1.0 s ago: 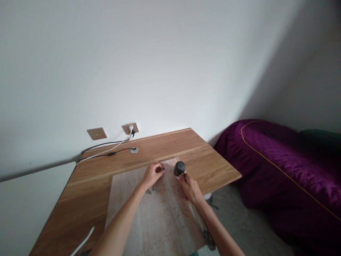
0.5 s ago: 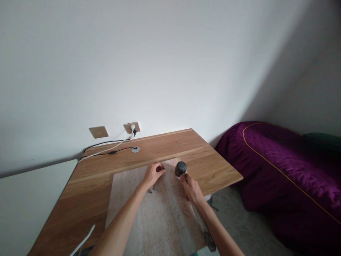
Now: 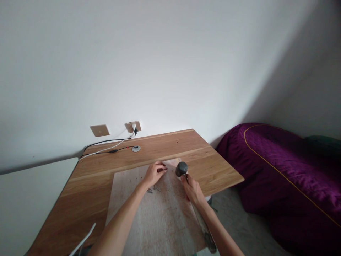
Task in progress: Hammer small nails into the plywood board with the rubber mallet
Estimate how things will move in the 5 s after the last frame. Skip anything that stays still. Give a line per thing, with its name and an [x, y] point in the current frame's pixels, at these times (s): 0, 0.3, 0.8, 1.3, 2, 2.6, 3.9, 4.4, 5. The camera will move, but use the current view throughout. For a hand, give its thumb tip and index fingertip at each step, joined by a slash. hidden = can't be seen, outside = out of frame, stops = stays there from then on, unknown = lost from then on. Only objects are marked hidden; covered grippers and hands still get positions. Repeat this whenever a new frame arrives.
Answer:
dark rubber mallet: [182, 169] [181, 165] [172, 163] [173, 162] [174, 163] [171, 163] [171, 162] [176, 167] [178, 175]
left hand: [166, 171]/[167, 171] [164, 174]/[167, 166] [166, 173]/[165, 168] [166, 172]/[166, 171] [166, 172]/[166, 172] [165, 172]/[166, 169] [165, 172]/[166, 170] [164, 174]/[166, 163] [139, 186]/[149, 183]
right hand: [183, 176]/[180, 180] [181, 171]/[180, 178] [173, 170]/[172, 176] [174, 169]/[174, 175] [175, 170]/[174, 176] [172, 170]/[171, 176] [172, 169]/[171, 176] [176, 174]/[175, 179] [179, 183]/[180, 191]

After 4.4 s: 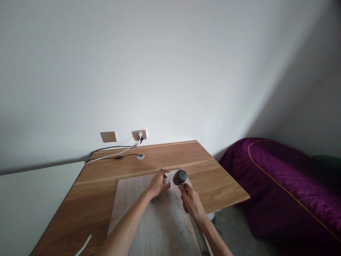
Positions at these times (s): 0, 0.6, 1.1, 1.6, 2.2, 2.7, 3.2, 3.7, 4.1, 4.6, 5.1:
dark rubber mallet: [181, 178] [182, 187] [182, 187] [182, 187] [182, 187] [182, 187] [175, 179] [172, 176] [171, 174] [172, 174] [167, 177]
left hand: [168, 185]/[170, 173] [143, 194]/[153, 193] [150, 194]/[156, 195] [161, 183]/[165, 182] [160, 183]/[163, 183] [162, 183]/[165, 181] [161, 184]/[164, 183] [162, 183]/[163, 182] [163, 184]/[164, 182] [162, 183]/[163, 183] [163, 186]/[163, 180]
right hand: [180, 185]/[179, 191] [184, 195]/[184, 204] stops

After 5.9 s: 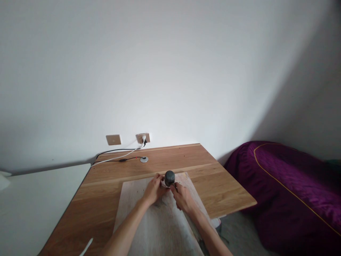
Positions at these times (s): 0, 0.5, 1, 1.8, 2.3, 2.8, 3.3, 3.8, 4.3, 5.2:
dark rubber mallet: [169, 178] [172, 177] [170, 177] [177, 190] [177, 190] [177, 190] [177, 190] [176, 190] [164, 180] [168, 177]
left hand: [165, 188]/[167, 181] [165, 186]/[167, 186] [165, 189]/[166, 180] [153, 202]/[161, 200] [158, 186]/[162, 185] [158, 187]/[162, 186] [159, 186]/[162, 186] [160, 187]/[160, 188] [160, 190]/[161, 184] [159, 187]/[161, 188]
right hand: [172, 185]/[171, 192] [174, 183]/[173, 191] [172, 184]/[170, 189] [179, 198]/[180, 208] [179, 198]/[180, 208] [179, 197]/[181, 208] [179, 198]/[180, 207] [178, 197]/[178, 206] [166, 186]/[166, 193] [170, 185]/[170, 191]

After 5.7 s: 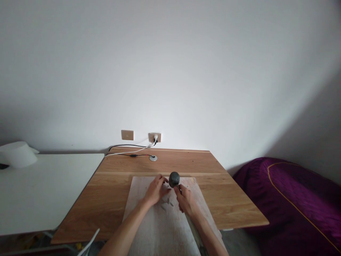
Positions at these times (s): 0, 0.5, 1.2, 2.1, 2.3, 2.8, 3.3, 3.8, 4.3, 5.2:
dark rubber mallet: [174, 180] [174, 178] [174, 178] [181, 190] [181, 190] [181, 190] [181, 191] [179, 188] [168, 176] [167, 179]
small metal nail: hidden hidden hidden hidden [164, 194] [161, 184] stops
left hand: [168, 189]/[169, 183] [167, 188]/[169, 186] [167, 188]/[170, 185] [162, 204]/[165, 210] [161, 195]/[166, 198] [161, 185]/[164, 184] [158, 187]/[162, 188] [162, 187]/[163, 186] stops
right hand: [175, 186]/[174, 193] [174, 185]/[174, 191] [175, 185]/[174, 192] [182, 198]/[182, 208] [183, 198]/[183, 207] [183, 198]/[183, 207] [182, 198]/[183, 207] [180, 195]/[181, 204] [169, 184]/[168, 191] [169, 185]/[168, 192]

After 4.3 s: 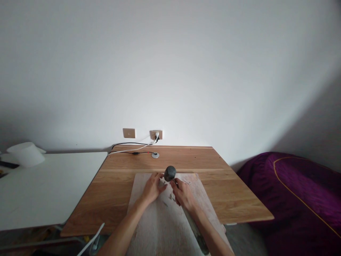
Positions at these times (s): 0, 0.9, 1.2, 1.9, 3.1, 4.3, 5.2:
dark rubber mallet: [170, 174] [169, 176] [172, 174] [172, 175] [169, 176] [185, 188] [185, 188]
left hand: [164, 185]/[165, 179] [164, 185]/[165, 181] [163, 183]/[166, 184] [163, 183]/[165, 184] [164, 184]/[164, 181] [165, 211]/[172, 215] [159, 183]/[160, 183]
right hand: [171, 181]/[170, 187] [171, 182]/[170, 189] [175, 181]/[173, 188] [174, 182]/[173, 188] [171, 182]/[170, 189] [186, 196]/[187, 205] [187, 196]/[188, 205]

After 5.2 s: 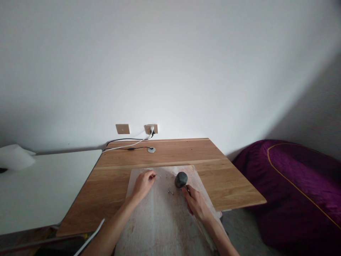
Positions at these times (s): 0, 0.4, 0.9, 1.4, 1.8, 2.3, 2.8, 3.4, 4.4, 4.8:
dark rubber mallet: [181, 180] [180, 180] [161, 168] [161, 167] [161, 168] [160, 170] [161, 168] [163, 169] stops
right hand: [183, 187]/[184, 196] [180, 187]/[183, 196] [162, 175]/[163, 182] [163, 175]/[164, 181] [163, 175]/[163, 181] [160, 177]/[162, 184] [162, 175]/[162, 182] [164, 175]/[164, 182] stops

